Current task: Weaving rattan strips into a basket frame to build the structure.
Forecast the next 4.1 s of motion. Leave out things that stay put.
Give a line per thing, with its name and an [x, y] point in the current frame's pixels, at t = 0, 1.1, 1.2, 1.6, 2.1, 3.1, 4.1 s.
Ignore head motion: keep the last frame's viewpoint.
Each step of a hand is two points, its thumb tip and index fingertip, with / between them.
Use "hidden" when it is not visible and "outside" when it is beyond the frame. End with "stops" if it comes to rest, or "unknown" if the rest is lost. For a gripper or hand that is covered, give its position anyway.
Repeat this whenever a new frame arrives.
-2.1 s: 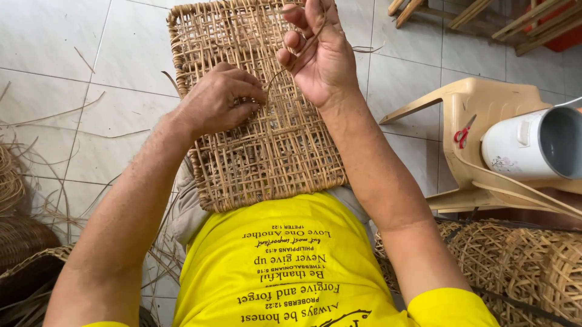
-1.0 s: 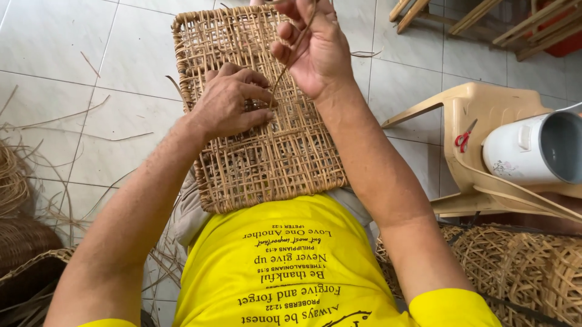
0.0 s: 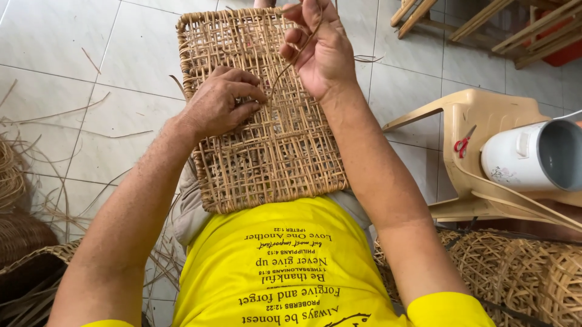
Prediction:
thin rattan strip: [298, 53] [278, 64] [277, 64] [300, 79] [302, 100] [308, 93] [307, 80]
right hand: [311, 5]/[301, 2] [280, 59]/[274, 52] [281, 59]/[275, 52] [327, 45]/[317, 31] [333, 70]/[321, 71] [336, 52]/[322, 50] [332, 30]/[317, 17]

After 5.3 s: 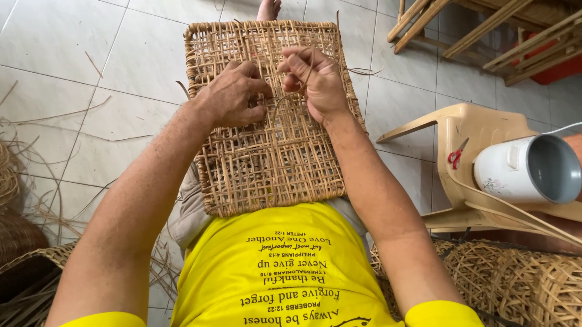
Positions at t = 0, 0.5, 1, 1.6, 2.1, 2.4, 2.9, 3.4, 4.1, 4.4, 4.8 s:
thin rattan strip: [305, 84] [288, 89] [297, 85] [291, 86] [292, 88] [289, 90] [282, 93] [299, 94] [294, 91] [294, 93] [289, 93]
left hand: [266, 106]/[270, 97] [259, 109]/[267, 99] [261, 109]/[266, 99] [261, 110]/[269, 98] [261, 109]/[267, 95] [264, 107]/[271, 94] [272, 106]/[270, 98] [263, 105]/[265, 96] [259, 111]/[263, 109] [261, 120]/[264, 118] [258, 125]/[261, 119]
right hand: [292, 60]/[286, 55] [273, 97]/[270, 90] [277, 93]/[277, 85] [273, 91]/[274, 82] [277, 94]/[276, 86] [276, 98]/[274, 94] [279, 105]/[272, 105] [281, 102]/[280, 95] stops

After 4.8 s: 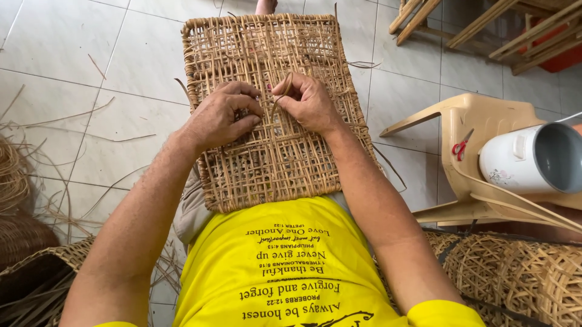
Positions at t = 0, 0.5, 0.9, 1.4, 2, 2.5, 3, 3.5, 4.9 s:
thin rattan strip: [287, 88] [287, 88] [286, 87] [284, 104] [279, 97] [261, 89] [252, 47] [263, 63] [267, 75]
left hand: [257, 121]/[260, 116] [258, 119]/[265, 108] [257, 115]/[270, 104] [262, 117]/[264, 107] [265, 101]/[263, 100] [247, 59]/[245, 64] outside [272, 59]/[262, 41] [268, 41]/[265, 46]
right hand: [277, 99]/[276, 92] [278, 99]/[276, 91] [278, 98]/[275, 91] [279, 120]/[275, 116] [279, 116]/[274, 115] [273, 111]/[267, 101] [266, 115]/[275, 120] [265, 113]/[271, 114] [266, 122]/[274, 116]

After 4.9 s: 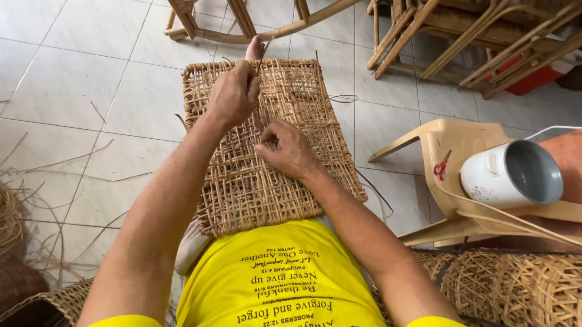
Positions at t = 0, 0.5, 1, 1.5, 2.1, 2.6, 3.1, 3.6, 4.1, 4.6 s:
thin rattan strip: [258, 107] [249, 108] [241, 108] [244, 112] [247, 117] [250, 92] [263, 89] [265, 87] [275, 103] [275, 102]
left hand: [258, 78]/[256, 83] [244, 110]/[242, 101] [232, 143]/[216, 148] [225, 143]/[212, 145] [256, 169]/[258, 161] [259, 171]/[261, 160] [257, 164]/[256, 143] [257, 160]/[258, 141] [257, 117]/[253, 116] [259, 121]/[255, 120]
right hand: [259, 150]/[266, 143] [261, 137]/[260, 135] [255, 131]/[261, 131] [253, 123]/[256, 123] [249, 119]/[241, 118] [251, 78]/[244, 71] [269, 88]/[258, 62] [267, 64]/[264, 55] [287, 87]/[282, 77] [285, 83]/[278, 76]

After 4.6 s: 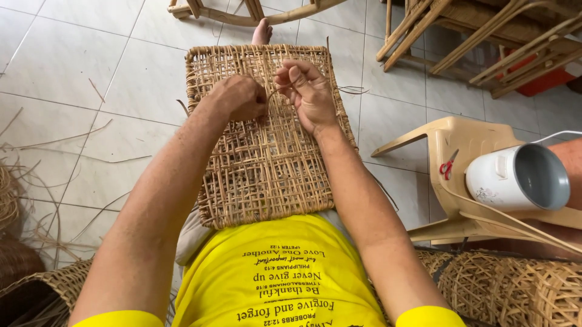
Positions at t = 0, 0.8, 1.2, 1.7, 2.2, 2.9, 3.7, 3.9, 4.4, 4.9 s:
thin rattan strip: [283, 88] [275, 98] [270, 103] [264, 110] [282, 99] [274, 99] [266, 101] [264, 102] stops
left hand: [263, 108]/[260, 107] [260, 114]/[263, 113] [262, 114]/[261, 114] [254, 108]/[257, 105] [256, 92]/[256, 91] [257, 95]/[257, 100] [257, 106]/[261, 101] stops
right hand: [294, 68]/[287, 61] [270, 93]/[267, 88] [264, 107]/[260, 101] [271, 116]/[266, 112] [278, 98]/[277, 91] [275, 103]/[267, 98] [271, 105]/[261, 100] [273, 107]/[263, 102] [273, 110]/[261, 108] [271, 111]/[261, 109]

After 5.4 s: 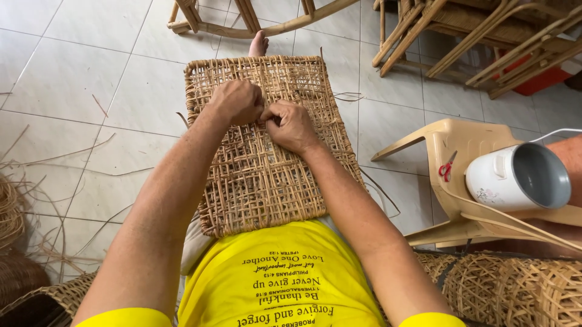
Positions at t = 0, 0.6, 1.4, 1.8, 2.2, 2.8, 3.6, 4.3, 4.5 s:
left hand: [256, 108]/[253, 108] [260, 110]/[257, 109] [259, 109]/[257, 105] [259, 105]/[257, 102] [253, 106]/[254, 108] [251, 100]/[249, 99] [254, 108]/[254, 110] [254, 106]/[247, 105] [251, 88]/[244, 90]

